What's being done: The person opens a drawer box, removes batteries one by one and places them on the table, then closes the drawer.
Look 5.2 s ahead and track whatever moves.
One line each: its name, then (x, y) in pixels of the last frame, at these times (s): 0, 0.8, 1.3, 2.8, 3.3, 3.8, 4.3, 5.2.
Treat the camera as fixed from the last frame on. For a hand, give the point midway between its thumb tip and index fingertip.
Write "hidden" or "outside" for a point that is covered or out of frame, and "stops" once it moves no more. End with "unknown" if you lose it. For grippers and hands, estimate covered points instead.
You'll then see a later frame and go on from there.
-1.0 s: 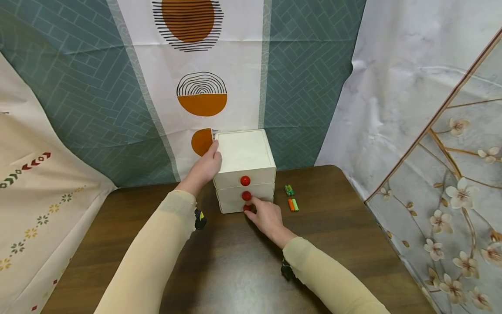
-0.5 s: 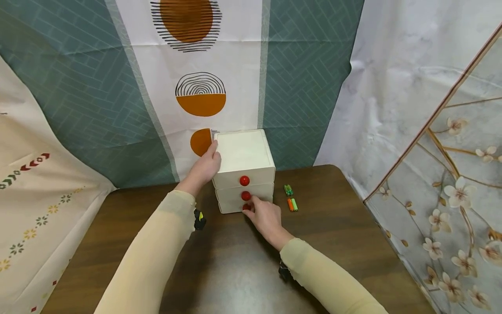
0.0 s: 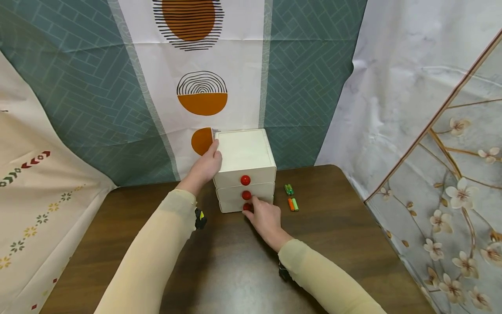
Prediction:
white drawer with red knob: (241, 206) (240, 206) (241, 211) (243, 216) (241, 218) (243, 222) (244, 225) (245, 229)
right hand: (245, 209) (243, 211) (245, 217) (246, 231) (245, 233) (248, 242) (249, 248) (250, 255)

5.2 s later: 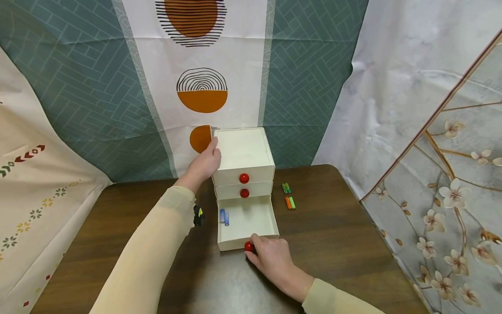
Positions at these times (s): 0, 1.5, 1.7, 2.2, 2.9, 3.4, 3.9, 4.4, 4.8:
right hand: (248, 252) (245, 235) (242, 230) (235, 220) (230, 219) (227, 221) stops

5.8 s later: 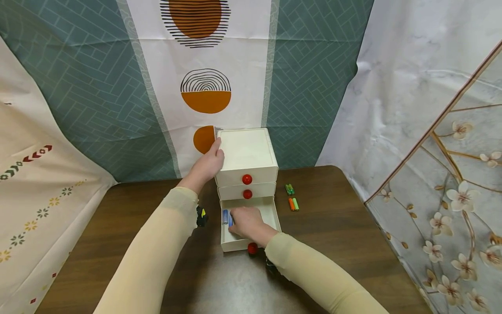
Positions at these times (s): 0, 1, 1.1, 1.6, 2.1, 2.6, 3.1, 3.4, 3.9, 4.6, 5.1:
blue and white battery: (231, 221) (236, 220) (236, 220) (242, 220) (250, 218) (260, 217) (273, 215) (280, 213) (289, 213) (297, 217) (298, 220)
right hand: (230, 227) (234, 225) (234, 224) (240, 222) (247, 221) (257, 219) (270, 218) (279, 217) (288, 216) (295, 220) (297, 223)

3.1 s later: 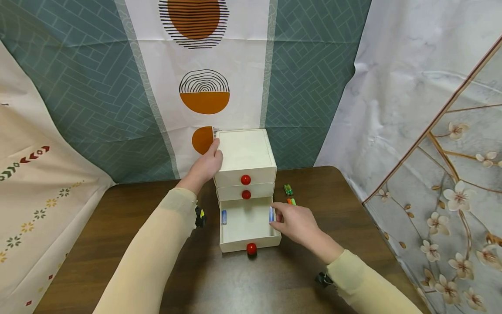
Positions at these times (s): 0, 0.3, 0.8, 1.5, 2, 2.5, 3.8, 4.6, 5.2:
blue and white battery: (271, 215) (279, 213) (288, 213) (296, 217) (297, 221) (296, 222) stops
right hand: (269, 218) (277, 218) (287, 217) (294, 221) (296, 224) stops

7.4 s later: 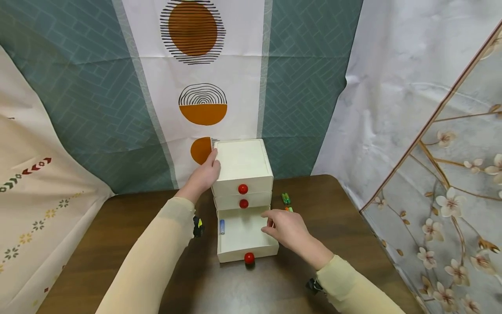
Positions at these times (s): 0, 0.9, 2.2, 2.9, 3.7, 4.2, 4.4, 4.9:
right hand: (260, 225) (244, 227) (230, 228) (226, 230) (225, 234) stops

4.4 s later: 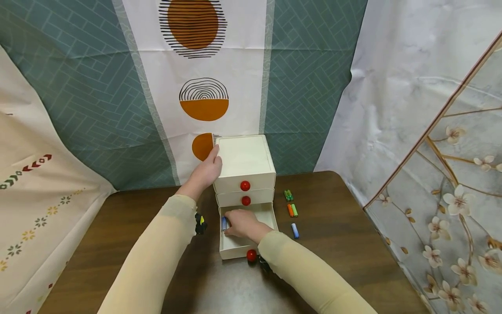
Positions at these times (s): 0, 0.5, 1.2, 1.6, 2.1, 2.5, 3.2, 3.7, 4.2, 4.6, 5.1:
blue and white battery: (224, 223) (224, 224) (227, 224) (230, 224) (238, 224) (248, 223) (266, 220) (279, 216) (289, 216) (298, 219) (302, 223)
right hand: (224, 230) (224, 230) (226, 231) (228, 228) (237, 228) (246, 226) (262, 223) (278, 222) (288, 218) (296, 220) (301, 227)

